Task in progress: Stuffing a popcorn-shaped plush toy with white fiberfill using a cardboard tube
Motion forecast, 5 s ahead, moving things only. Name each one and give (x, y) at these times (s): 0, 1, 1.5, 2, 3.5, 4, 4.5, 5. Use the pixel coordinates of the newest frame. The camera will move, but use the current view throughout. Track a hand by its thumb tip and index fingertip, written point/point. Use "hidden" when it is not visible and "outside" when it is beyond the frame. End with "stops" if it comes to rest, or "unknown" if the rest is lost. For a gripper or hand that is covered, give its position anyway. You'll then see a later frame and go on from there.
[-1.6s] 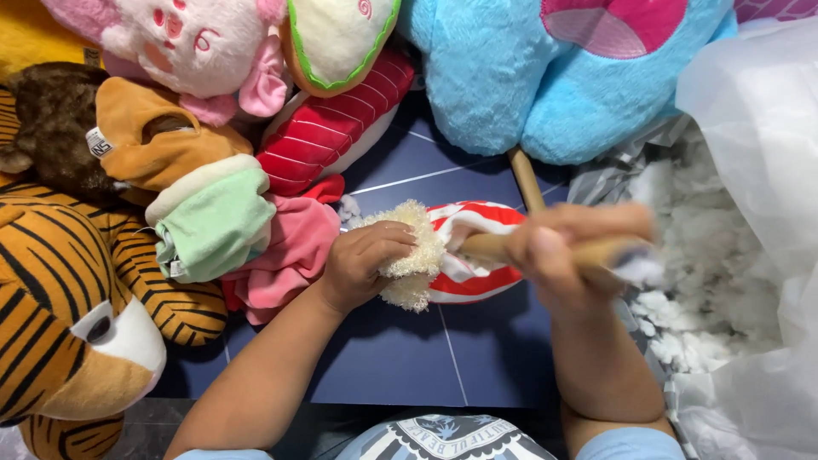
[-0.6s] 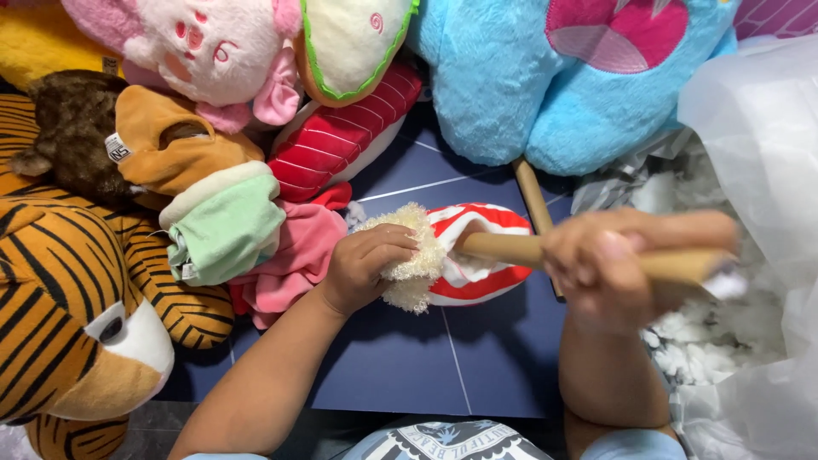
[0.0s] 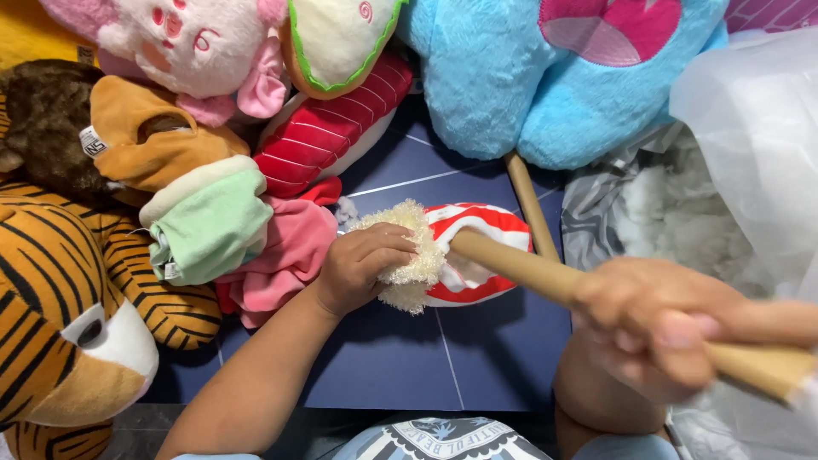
red and white striped popcorn plush toy: (442, 256) (438, 258) (444, 255) (438, 260) (435, 260) (436, 258) (423, 257) (416, 259)
brown cardboard tube: (626, 310) (522, 234) (688, 280) (589, 200) (527, 262) stops
clump of white fiberfill: hidden hidden hidden hidden hidden (589, 164) (456, 233) (444, 241)
left hand: (414, 266)/(407, 258) (418, 269)/(412, 259) (412, 272)/(400, 249) (409, 264)/(394, 252) (410, 261)/(395, 248) (409, 259)/(394, 245) stops
right hand: (641, 308)/(624, 339) (506, 223)/(533, 225) outside/(790, 344) (573, 207)/(581, 193) (623, 211)/(624, 192) (617, 190)/(601, 151) (500, 266)/(456, 241) (464, 267)/(436, 232)

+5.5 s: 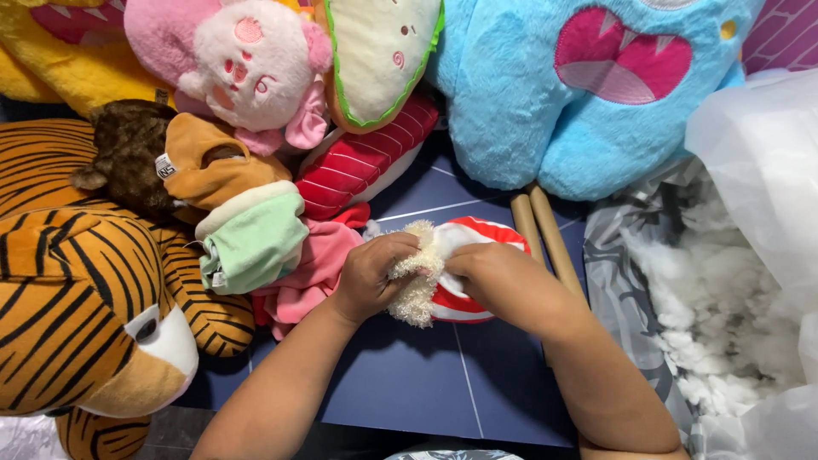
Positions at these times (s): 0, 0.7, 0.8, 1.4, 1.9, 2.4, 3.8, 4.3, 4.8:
red and white striped popcorn plush toy: (437, 273) (453, 268) (455, 269) (456, 270) (452, 278) (448, 276) (456, 275) (455, 279) (455, 269)
brown cardboard tube: (534, 262) (534, 262) (534, 262) (654, 208) (543, 250) (536, 257) (554, 255) (538, 249) (543, 243)
left hand: (428, 268)/(416, 257) (424, 271)/(415, 254) (424, 271)/(415, 255) (425, 274)/(416, 257) (438, 283)/(428, 267) (434, 285)/(424, 265) (435, 280)/(424, 261) (439, 286)/(428, 266) (436, 269)/(428, 261)
right hand: (465, 279)/(454, 280) (535, 213)/(530, 201) (537, 210)/(540, 196) (653, 202)/(678, 153) (537, 234)/(556, 240) (532, 249)/(556, 246) (560, 245)/(583, 248) (525, 236)/(527, 264) (542, 222)/(560, 236)

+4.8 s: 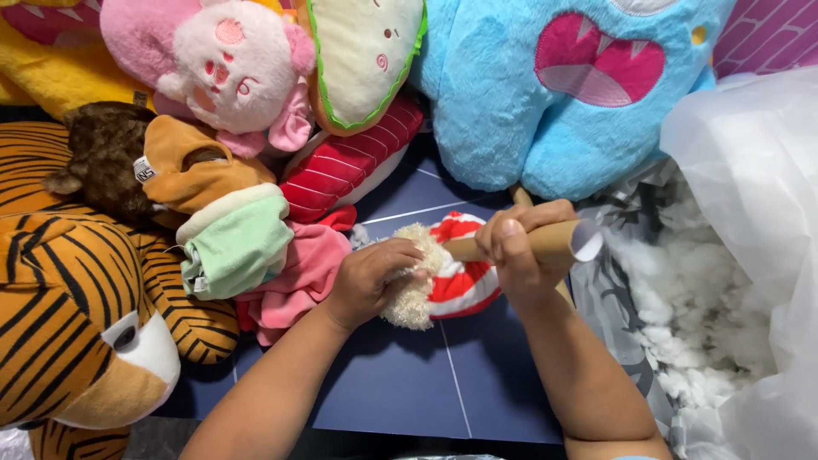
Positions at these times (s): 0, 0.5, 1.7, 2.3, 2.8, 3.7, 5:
brown cardboard tube: (524, 244) (608, 283) (574, 289) (529, 259) (567, 272) (590, 259) (563, 262)
left hand: (422, 272)/(414, 264) (427, 281)/(420, 252) (427, 281)/(429, 269) (424, 278)/(422, 264) (424, 289)/(421, 268) (421, 282)/(420, 264) (422, 275)/(415, 260)
right hand: (524, 224)/(541, 237) (612, 273)/(636, 275) (483, 240)/(494, 267) (486, 238)/(493, 256) (545, 256)/(568, 255) (583, 238)/(605, 252) (538, 233)/(549, 263)

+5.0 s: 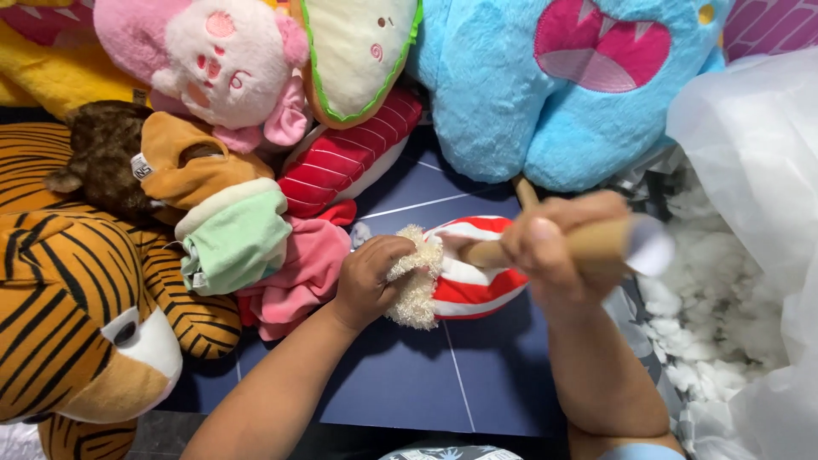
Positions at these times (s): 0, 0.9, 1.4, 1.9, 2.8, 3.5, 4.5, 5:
brown cardboard tube: (562, 249) (606, 258) (624, 298) (625, 240) (557, 231) (635, 290) (507, 217) (508, 206)
left hand: (423, 266)/(415, 252) (423, 268)/(412, 250) (426, 272)/(421, 257) (432, 272)/(422, 257) (421, 266)/(414, 256) (431, 269)/(420, 260) (432, 278)/(418, 264) (434, 283)/(421, 267)
right hand: (536, 220)/(548, 251) (599, 237)/(625, 239) (572, 265)/(591, 272) (657, 209)/(661, 223) (570, 207)/(581, 212) (495, 206)/(509, 233) (484, 209)/(498, 221) (490, 207)/(508, 232)

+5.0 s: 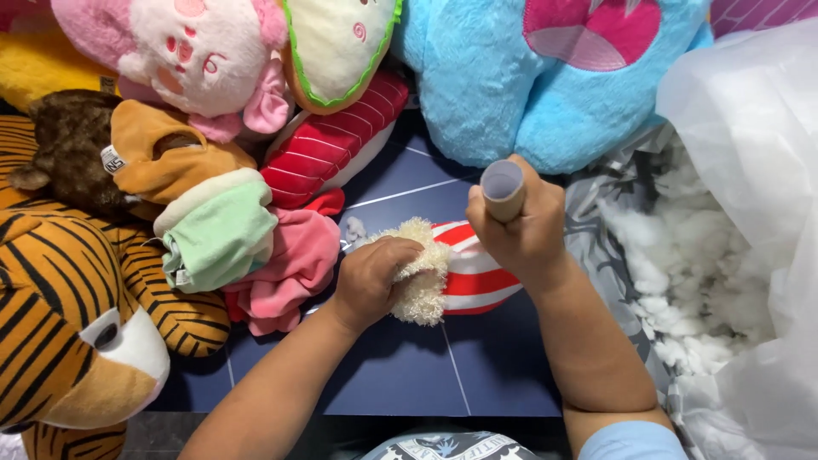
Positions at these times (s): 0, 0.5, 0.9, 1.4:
brown cardboard tube: (504, 192) (535, 253) (557, 297) (522, 271)
left hand: (430, 271)/(415, 255) (403, 258)/(390, 244) stops

